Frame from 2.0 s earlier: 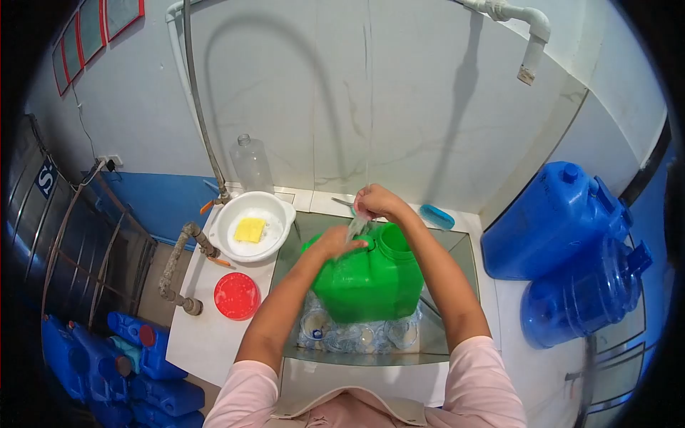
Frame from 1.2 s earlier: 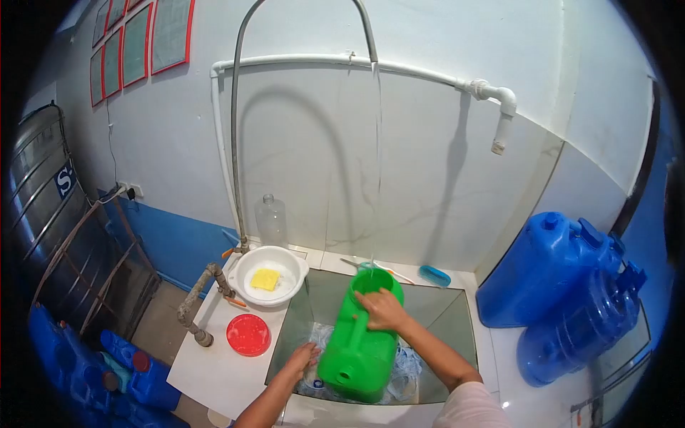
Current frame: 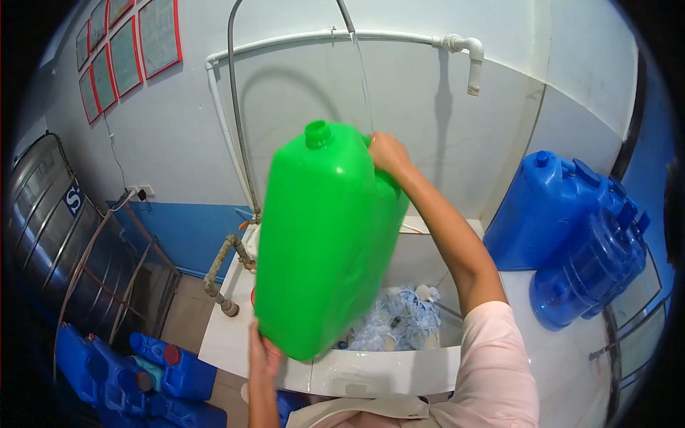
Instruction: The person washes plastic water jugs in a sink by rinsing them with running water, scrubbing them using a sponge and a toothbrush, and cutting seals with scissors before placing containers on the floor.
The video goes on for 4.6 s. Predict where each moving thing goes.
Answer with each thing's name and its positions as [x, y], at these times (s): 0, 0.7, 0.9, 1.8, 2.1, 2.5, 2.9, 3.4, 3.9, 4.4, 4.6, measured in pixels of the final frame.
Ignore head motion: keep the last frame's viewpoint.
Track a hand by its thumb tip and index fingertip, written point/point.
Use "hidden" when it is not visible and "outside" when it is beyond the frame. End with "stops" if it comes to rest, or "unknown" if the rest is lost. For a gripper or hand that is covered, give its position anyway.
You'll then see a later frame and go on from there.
green plastic water jug: [326, 241] [342, 245] [397, 253] [402, 257] [392, 286] [377, 283] [380, 277] [387, 280] [367, 297] [352, 309] [360, 304]
white and orange toothbrush: [412, 228] [412, 228] [412, 228] [412, 228] [412, 228] hidden hidden hidden [413, 226] [338, 231] [309, 233]
left hand: [251, 322]/[265, 314] [226, 305]/[237, 290] [300, 253]/[283, 223] [374, 215]/[353, 197] [381, 278]/[371, 272] [362, 272]/[352, 271] [366, 258]/[355, 255] [372, 280]/[365, 271] [349, 307]/[343, 301] stops
right hand: [355, 152]/[371, 152] [397, 187]/[396, 187] [448, 236]/[436, 235] [471, 235]/[471, 232] [387, 259]/[388, 237] [373, 220]/[375, 224] [371, 216]/[370, 219] [388, 213]/[390, 214] [425, 228]/[428, 230] [301, 240]/[301, 239] [327, 227]/[326, 225]

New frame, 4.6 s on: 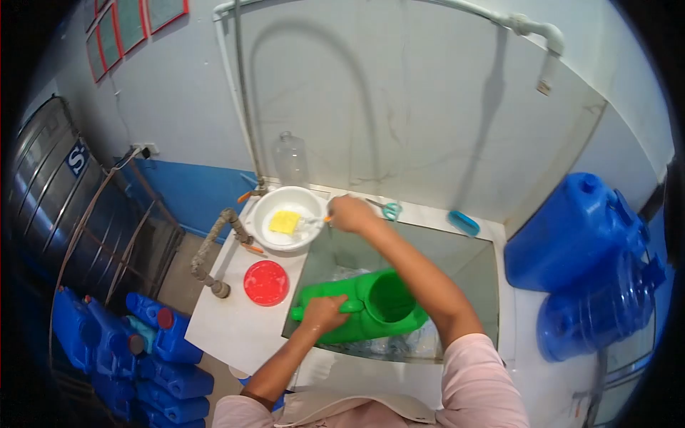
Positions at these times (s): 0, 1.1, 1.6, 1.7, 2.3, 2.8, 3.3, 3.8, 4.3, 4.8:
green plastic water jug: [362, 307] [321, 278] [308, 272] [306, 272] [317, 277] [315, 283] [309, 279] [328, 271] [377, 285] [392, 284]
white and orange toothbrush: [315, 220] [452, 296] [446, 279] [443, 274] [449, 264] [454, 283] [449, 279] [423, 208] [431, 218] [431, 218]
left hand: [349, 312]/[346, 302] [219, 247]/[211, 242] [211, 244]/[206, 231] [210, 245]/[205, 230] [217, 250]/[209, 230] [213, 257]/[205, 238] [210, 259]/[202, 241] [230, 275]/[232, 268] [342, 285]/[339, 280] [379, 261]/[372, 256]
right hand: [337, 217]/[335, 213] [468, 310]/[458, 298] [449, 293]/[448, 281] [444, 291]/[442, 279] [463, 276]/[452, 268] [463, 294]/[454, 285] [450, 283]/[443, 273] [433, 219]/[427, 210] [391, 206]/[390, 212] [392, 205]/[389, 211]

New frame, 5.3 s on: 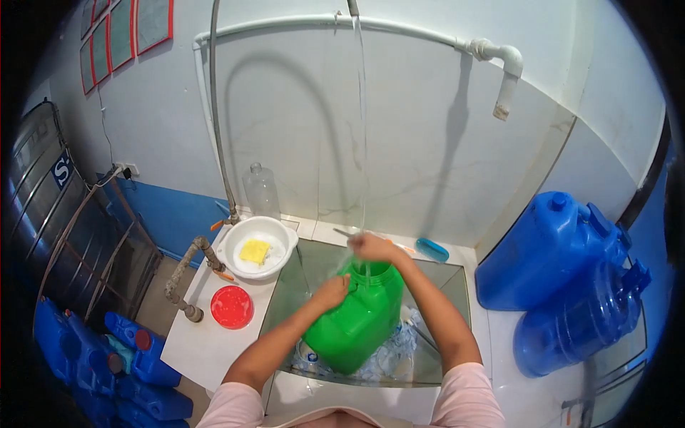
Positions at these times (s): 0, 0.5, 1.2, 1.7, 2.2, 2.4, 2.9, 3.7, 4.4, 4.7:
green plastic water jug: [355, 319] [344, 323] [267, 274] [262, 269] [275, 272] [254, 301] [245, 287] [293, 289] [422, 278] [427, 282]
orange valve lever: [226, 276] [226, 276] [226, 276] [226, 276] [226, 276] [226, 276] hidden hidden [224, 275] [214, 259]
left hand: [354, 278]/[345, 282] [291, 318]/[299, 325] [187, 338]/[207, 329] [188, 340]/[204, 329] [203, 338]/[222, 330] [181, 358]/[202, 351] [173, 347]/[188, 336] [184, 332]/[188, 310] [222, 269]/[223, 267] [206, 249]/[208, 252]
right hand: [353, 252]/[349, 244] [341, 297]/[344, 269] [345, 162]/[356, 151] [343, 161]/[357, 157] [346, 166]/[361, 168] [323, 188]/[342, 186] [323, 182]/[344, 178] [396, 219]/[391, 219] [386, 315]/[378, 309] [391, 317]/[384, 311]

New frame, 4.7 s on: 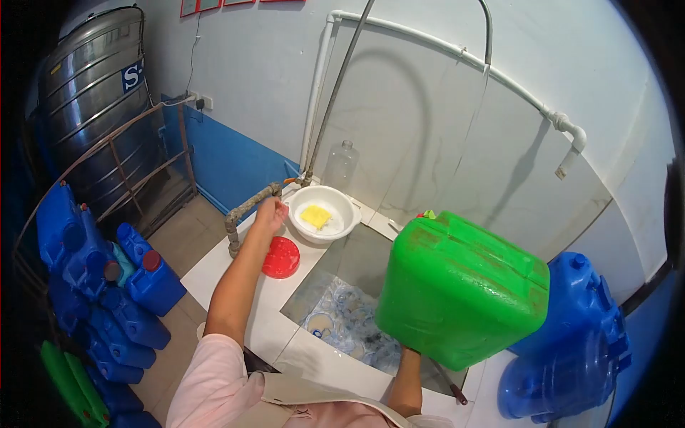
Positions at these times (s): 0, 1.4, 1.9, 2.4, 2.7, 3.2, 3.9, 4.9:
green plastic water jug: [462, 289] [459, 295] [478, 270] [455, 269] [444, 282] [406, 334] [408, 347] [408, 347]
large red jug lid: [279, 257] [279, 257] [279, 257] [279, 257] [275, 257] [285, 253] [396, 268] [412, 237]
orange valve lever: [278, 209] [280, 212] [283, 220] [285, 227] stops
left hand: [278, 196]/[278, 199] [285, 214]/[277, 200] [284, 191]/[293, 186] [319, 234]/[328, 221] [314, 264]/[303, 242] [296, 270]/[285, 233] [390, 245]/[392, 253] [400, 259]/[403, 258]
right hand: [420, 312]/[415, 305] [421, 314]/[419, 306] [435, 308]/[435, 298] [429, 312]/[431, 302] [478, 333]/[484, 321] [448, 340]/[456, 332] [419, 228]/[414, 230] [421, 232]/[417, 233]

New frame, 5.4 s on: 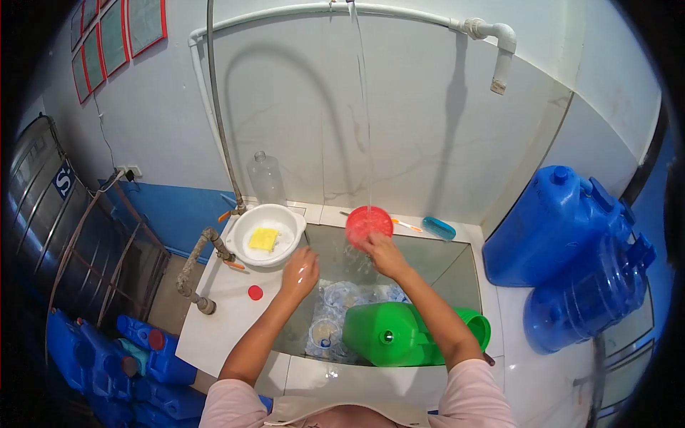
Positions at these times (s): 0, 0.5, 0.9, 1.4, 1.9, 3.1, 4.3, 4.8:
green plastic water jug: [407, 334] [407, 334] [407, 334] [407, 334] [407, 334] [407, 334] [407, 334] [386, 323]
large red jug lid: [369, 228] [367, 227] [369, 222] [447, 264] [447, 282] [391, 284] [387, 285] [434, 285]
small red screw cap: [255, 292] [298, 272] [333, 255] hidden hidden [330, 331] [330, 333] [320, 319]
left hand: [316, 263]/[314, 255] [266, 297]/[265, 290] [331, 244]/[337, 245] [376, 236]/[377, 236] [372, 228]/[373, 227] [333, 329]/[328, 343] [335, 338]/[328, 328] [371, 325]/[368, 311]
right hand: [369, 257]/[361, 250] [370, 250]/[362, 241] [374, 251]/[364, 240] [466, 263]/[458, 257] [463, 281]/[461, 278] [404, 275]/[408, 270] [401, 275]/[404, 270] [457, 265]/[450, 258]

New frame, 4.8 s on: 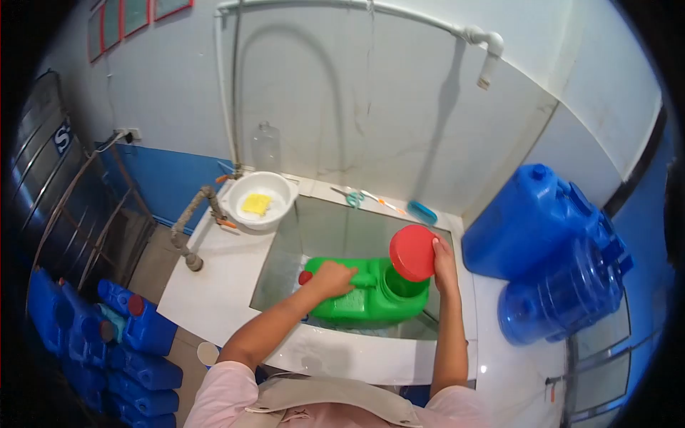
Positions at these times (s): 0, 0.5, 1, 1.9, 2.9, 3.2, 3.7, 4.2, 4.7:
green plastic water jug: [366, 291] [380, 283] [355, 279] [357, 254] [342, 281] [219, 315] hidden hidden hidden
large red jug lid: [414, 253] [426, 259] [381, 237] [386, 220] [381, 258] [181, 251] hidden hidden hidden
small red screw cap: [305, 278] [329, 274] [295, 284] [309, 218] [260, 288] [182, 387] hidden hidden hidden
left hand: [352, 289]/[350, 276] [378, 278]/[374, 269] [339, 270]/[334, 262] [359, 225]/[351, 213] [322, 282]/[314, 273] [168, 324]/[163, 309] unknown
right hand: [436, 238]/[430, 232] [403, 255]/[415, 240] [368, 189]/[366, 199] [354, 186]/[351, 190] [430, 207]/[422, 208] [419, 203]/[412, 194] [173, 290]/[168, 284] [127, 375]/[131, 379] unknown

